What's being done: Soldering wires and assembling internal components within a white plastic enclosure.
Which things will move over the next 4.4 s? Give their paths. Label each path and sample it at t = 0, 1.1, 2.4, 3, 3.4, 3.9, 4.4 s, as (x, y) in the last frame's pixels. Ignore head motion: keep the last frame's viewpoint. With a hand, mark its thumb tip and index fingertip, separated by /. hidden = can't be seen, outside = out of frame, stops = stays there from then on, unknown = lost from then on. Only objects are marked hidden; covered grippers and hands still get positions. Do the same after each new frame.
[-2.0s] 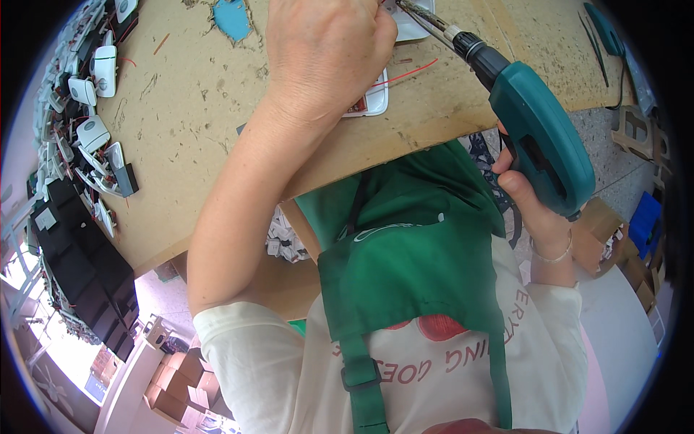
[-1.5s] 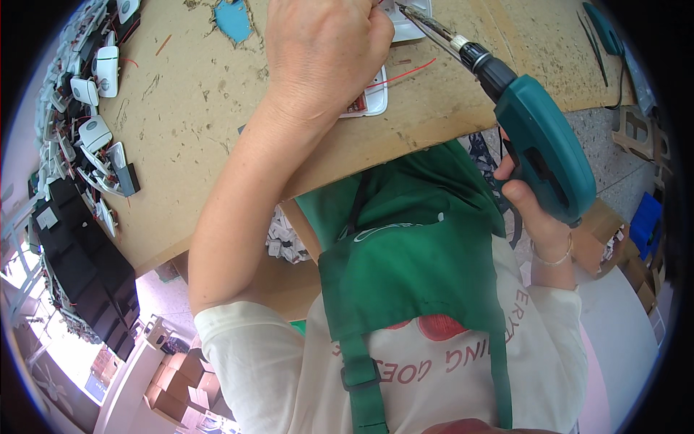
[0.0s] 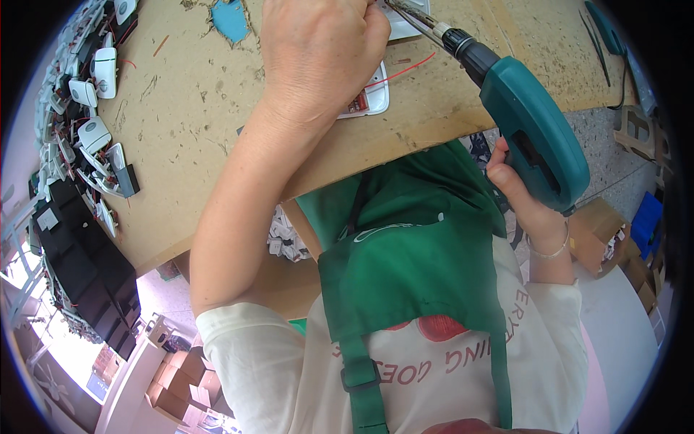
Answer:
teal soldering gun: (525, 122) (552, 148) (527, 61) (518, 47) (576, 135) (538, 131) (535, 119)
white plastic enclosure shell: (406, 21) (403, 19) (398, 11) (381, 2) (403, 14) stops
left hand: (367, 8)/(370, 1) (368, 5)/(369, 2) (392, 35)/(394, 16) (398, 43)/(412, 26) (377, 17)/(373, 12) (372, 13)/(370, 9) (372, 14)/(366, 13)
right hand: (487, 171)/(498, 142) (504, 193)/(518, 144) (552, 71)/(478, 17) (551, 49)/(483, 5) (546, 197)/(539, 117) (498, 178)/(507, 162) (496, 173)/(507, 146)

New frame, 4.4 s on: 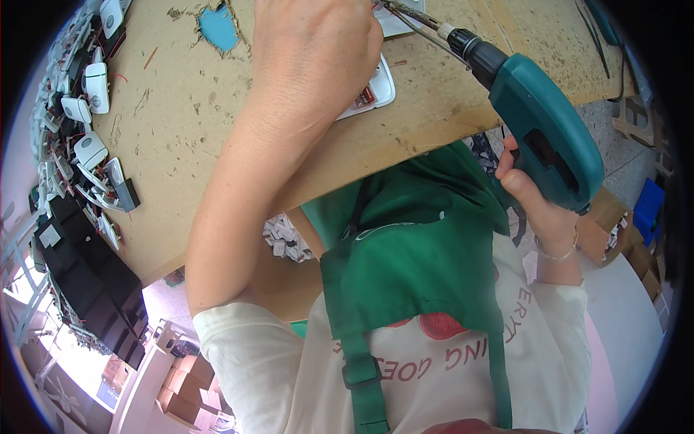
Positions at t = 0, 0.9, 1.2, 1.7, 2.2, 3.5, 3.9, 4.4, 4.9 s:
teal soldering gun: (538, 119) (539, 117) (541, 119) (540, 118) (537, 116) (537, 119) (555, 127) (553, 129) (549, 118)
right hand: (498, 176)/(508, 147) (497, 174)/(510, 151) (500, 177)/(511, 155) (500, 175)/(513, 151) (500, 178)/(517, 128) (503, 179)/(525, 123) (510, 184)/(524, 154) (512, 185)/(526, 153) (507, 177)/(519, 132)

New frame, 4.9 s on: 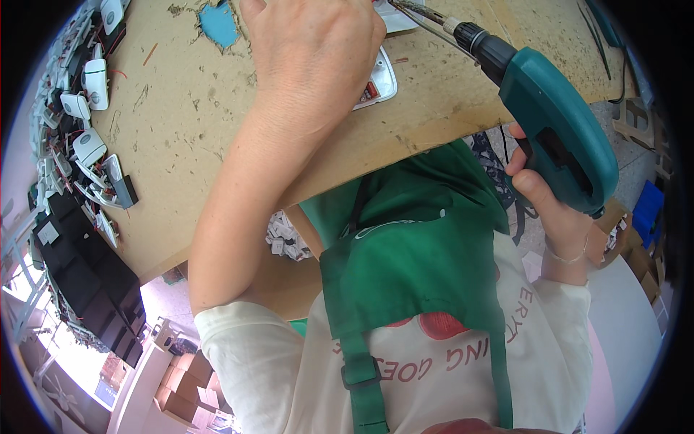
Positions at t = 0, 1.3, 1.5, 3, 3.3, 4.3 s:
teal soldering gun: (551, 117) (529, 119) (530, 120) (532, 117) (535, 115) (539, 118)
right hand: (509, 175)/(521, 131) (489, 177)/(511, 125) (489, 177)/(512, 120) (493, 180)/(508, 136) (493, 175)/(508, 122) (495, 180)/(510, 130)

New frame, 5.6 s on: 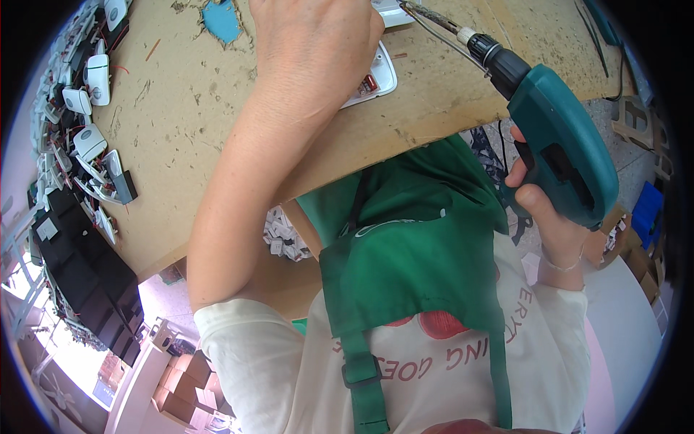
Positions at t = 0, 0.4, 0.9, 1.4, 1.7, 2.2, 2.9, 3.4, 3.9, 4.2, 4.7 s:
teal soldering gun: (556, 132) (554, 125) (547, 107) (540, 103) (539, 103) (545, 108) (573, 137) (579, 146) (575, 142) (570, 138) (555, 113)
right hand: (511, 193)/(527, 120) (510, 184)/(523, 155) (505, 171)/(516, 140) (501, 170)/(516, 137) (499, 170)/(514, 131) (503, 171)/(517, 141) (531, 196)/(544, 130) (542, 209)/(553, 125) (533, 203)/(548, 129) (530, 200)/(543, 128) (513, 173)/(524, 137)

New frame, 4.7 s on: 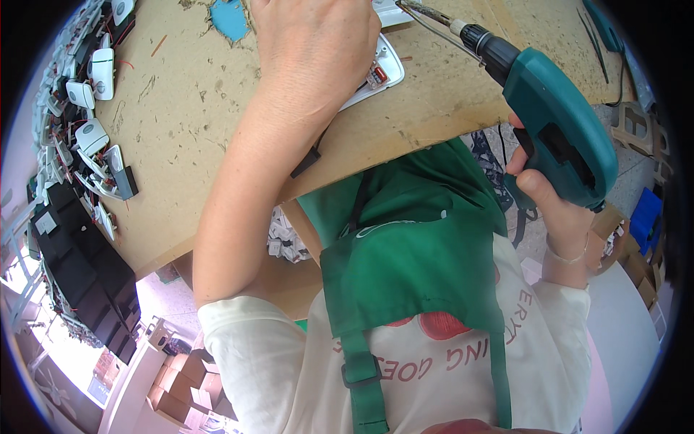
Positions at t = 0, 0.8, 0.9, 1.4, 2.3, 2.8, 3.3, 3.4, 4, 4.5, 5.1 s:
teal soldering gun: (554, 117) (592, 142) (598, 130) (606, 127) (602, 144) (609, 149) (594, 161) (584, 149) (593, 166) (618, 160) (609, 158)
white plastic enclosure shell: (393, 12) outside outside outside outside stops
white cover with circuit board: (377, 74) (345, 64) (305, 53) (290, 38) (265, 17) stops
small black battery block: (307, 163) (295, 151) (288, 140) (279, 84) stops
left hand: (364, 2)/(356, 2) outside outside outside (266, 165)/(237, 147) (259, 154)/(239, 137) (263, 152)/(243, 136) (264, 151)/(244, 135) (266, 152)/(248, 137) (268, 153)/(249, 138) (269, 157)/(252, 141)
right hand: (513, 176)/(524, 141) (553, 195)/(564, 123) (575, 186)/(570, 117) (611, 167)/(579, 109) (603, 167)/(593, 135) (608, 170)/(597, 135) (590, 169)/(609, 151) (590, 168)/(605, 145) (599, 178)/(612, 159) (618, 186)/(604, 148) (609, 175)/(594, 138)

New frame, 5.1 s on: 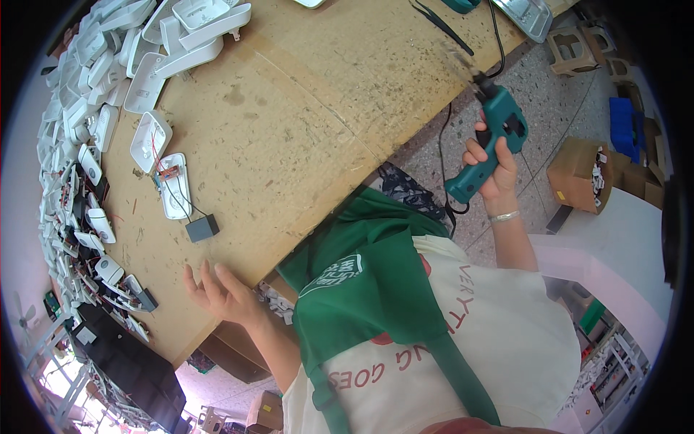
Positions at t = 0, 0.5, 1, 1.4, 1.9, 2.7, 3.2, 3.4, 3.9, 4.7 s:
teal soldering gun: (500, 122) (490, 116) (490, 119) (491, 120) (499, 122) (505, 131) (509, 138) (512, 133) (468, 162) (292, 213)
left hand: (216, 269)/(203, 263) (216, 268)/(203, 262) (216, 268)/(204, 262) (217, 267)/(205, 261) (218, 267)/(206, 261) (218, 266)/(207, 261) (218, 267)/(206, 262) (249, 273)/(231, 260) (434, 219)/(429, 153) (355, 254)/(328, 194)
right hand: (504, 141)/(479, 112) (494, 139)/(471, 113) (493, 146)/(469, 122) (495, 149)/(470, 123) (498, 155)/(476, 126) (498, 164)/(476, 130) (501, 171)/(481, 133) (503, 173)/(481, 127) (455, 261)/(442, 205) (448, 18)/(450, 13)

